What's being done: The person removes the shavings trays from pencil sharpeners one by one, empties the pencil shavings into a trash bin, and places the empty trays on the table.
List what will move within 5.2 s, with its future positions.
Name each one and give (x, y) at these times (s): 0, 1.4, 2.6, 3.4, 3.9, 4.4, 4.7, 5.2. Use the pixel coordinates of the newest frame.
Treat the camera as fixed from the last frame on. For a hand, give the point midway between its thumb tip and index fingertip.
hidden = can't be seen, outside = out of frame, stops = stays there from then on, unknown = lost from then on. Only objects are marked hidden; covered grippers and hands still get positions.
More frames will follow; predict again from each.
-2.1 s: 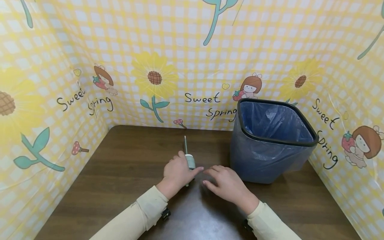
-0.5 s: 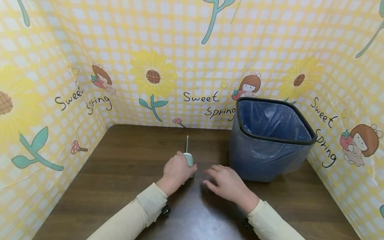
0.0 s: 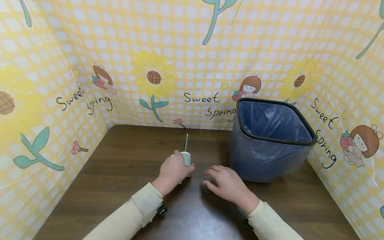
mint green pencil sharpener with inserted pencil: (186, 160) (181, 160) (178, 160) (180, 162) (180, 163) (181, 164) (181, 165) (184, 168)
translucent gray shavings tray: hidden hidden hidden (187, 168) (188, 170) (188, 172) (189, 172) (193, 176)
left hand: (180, 161) (173, 162) (171, 160) (174, 161) (174, 162) (174, 163) (175, 164) (179, 166)

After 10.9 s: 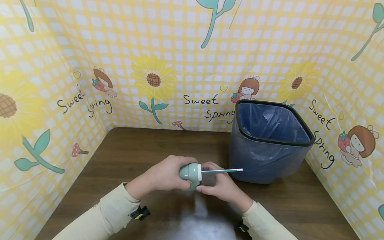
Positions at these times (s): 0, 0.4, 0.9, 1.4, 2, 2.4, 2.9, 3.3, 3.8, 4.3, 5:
mint green pencil sharpener with inserted pencil: (191, 175) (191, 175) (191, 174) (189, 173) (188, 173) (187, 172) (187, 171) (186, 171) (185, 170) (184, 169) (182, 168)
left hand: (188, 174) (188, 174) (188, 174) (187, 172) (185, 172) (184, 171) (184, 170) (183, 170) (182, 169) (181, 169) (180, 167)

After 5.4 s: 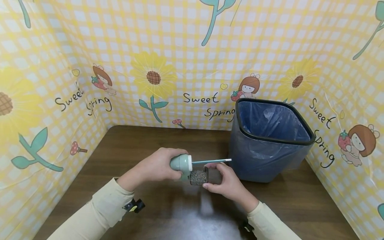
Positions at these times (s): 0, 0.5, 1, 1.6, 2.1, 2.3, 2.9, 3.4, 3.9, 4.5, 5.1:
mint green pencil sharpener with inserted pencil: (181, 165) (181, 164) (180, 163) (179, 164) (178, 165) (178, 166) (178, 169) (178, 170) (177, 170) stops
left hand: (179, 164) (178, 162) (178, 162) (176, 162) (175, 163) (175, 164) (174, 167) (173, 167) (172, 168) stops

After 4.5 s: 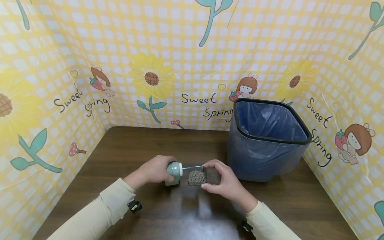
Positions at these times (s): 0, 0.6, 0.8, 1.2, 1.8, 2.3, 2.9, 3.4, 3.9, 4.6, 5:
translucent gray shavings tray: (197, 177) (197, 176) (197, 177) (198, 177) (197, 177) (197, 176) (198, 175) (199, 172) (200, 170) (201, 167) (202, 165)
right hand: (196, 175) (196, 176) (196, 176) (196, 176) (197, 175) (196, 175) (197, 173) (198, 171) (199, 169) (200, 166) (201, 164)

